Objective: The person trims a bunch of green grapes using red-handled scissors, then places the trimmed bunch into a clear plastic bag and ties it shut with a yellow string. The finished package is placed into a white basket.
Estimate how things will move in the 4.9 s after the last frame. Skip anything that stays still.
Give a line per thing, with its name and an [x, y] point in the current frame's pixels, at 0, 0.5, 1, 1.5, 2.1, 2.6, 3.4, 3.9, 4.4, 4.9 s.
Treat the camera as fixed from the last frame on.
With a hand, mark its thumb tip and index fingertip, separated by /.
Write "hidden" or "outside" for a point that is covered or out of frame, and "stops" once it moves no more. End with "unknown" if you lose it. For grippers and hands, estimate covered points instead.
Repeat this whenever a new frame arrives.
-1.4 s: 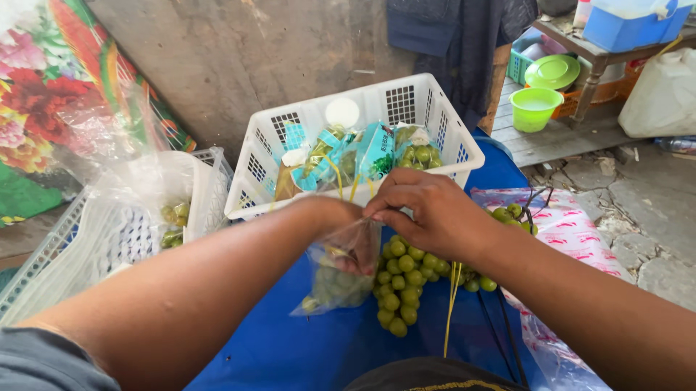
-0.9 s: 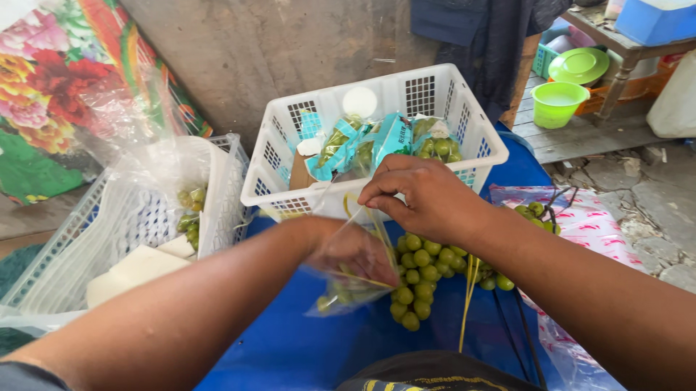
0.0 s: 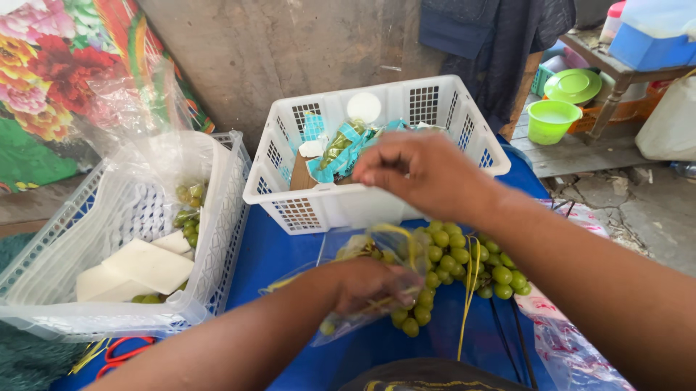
clear plastic bag: [364, 280] [371, 259] [357, 274] [356, 268] [359, 274] [359, 278] [363, 257] [359, 261] [359, 261] [337, 251]
bunch of green grapes: [353, 285] [363, 275] [352, 285] [353, 280] [358, 301] [362, 281] stops
yellow string: [391, 234] [378, 229] [363, 249] [374, 228] [378, 244] [419, 261] [435, 233] [371, 236] [385, 183] [370, 166]
left hand: [416, 287]/[419, 290] [427, 276]/[430, 299] [407, 275]/[418, 292] [406, 276]/[408, 287] [401, 264]/[407, 267] [386, 267]/[405, 265] [344, 187]/[328, 171] [306, 132]/[288, 144] outside/[189, 12] [338, 177]/[327, 182]
right hand: [361, 181]/[357, 178] [390, 261]/[428, 304] [371, 280]/[377, 309] [356, 272]/[361, 299] [421, 264]/[417, 278] [450, 254]/[449, 262] [546, 191]/[548, 183] [319, 115]/[294, 119] [386, 54]/[385, 76] [357, 56]/[347, 75]

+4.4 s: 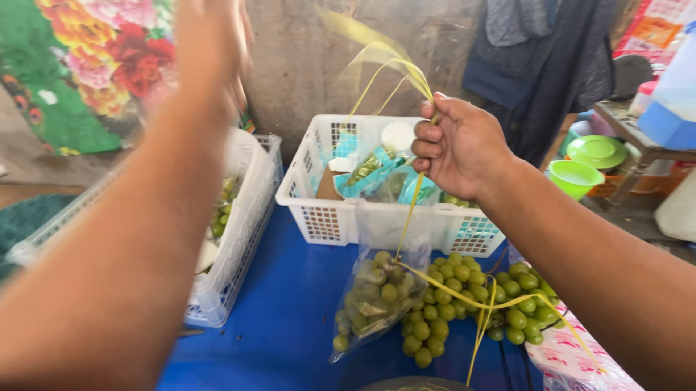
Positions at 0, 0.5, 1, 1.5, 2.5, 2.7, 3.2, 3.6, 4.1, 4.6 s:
clear plastic bag: [381, 277] [360, 267] [350, 264] [371, 289] [348, 288] [347, 287] [348, 287] [346, 283] [350, 283] [350, 290]
yellow string: [411, 212] [400, 193] [414, 272] [424, 236] [409, 245] [406, 245] [403, 241] [394, 227] [393, 190] [393, 239]
left hand: outside/[266, 30] [362, 198]/[350, 201] [378, 190]/[375, 205] [385, 245]/[395, 244] [375, 249]/[379, 246] [375, 243]/[379, 241] [375, 241]/[377, 247] [374, 240]/[376, 245] [374, 244]/[378, 248] [377, 246]/[379, 250]
right hand: [434, 95]/[429, 114] [407, 92]/[394, 107] [390, 230]/[388, 243] [407, 249]/[407, 254] [389, 246]/[393, 250] [392, 246]/[391, 248] [394, 252]/[396, 250] [388, 246]/[392, 240] [411, 202]/[408, 200] [397, 255]/[397, 256]

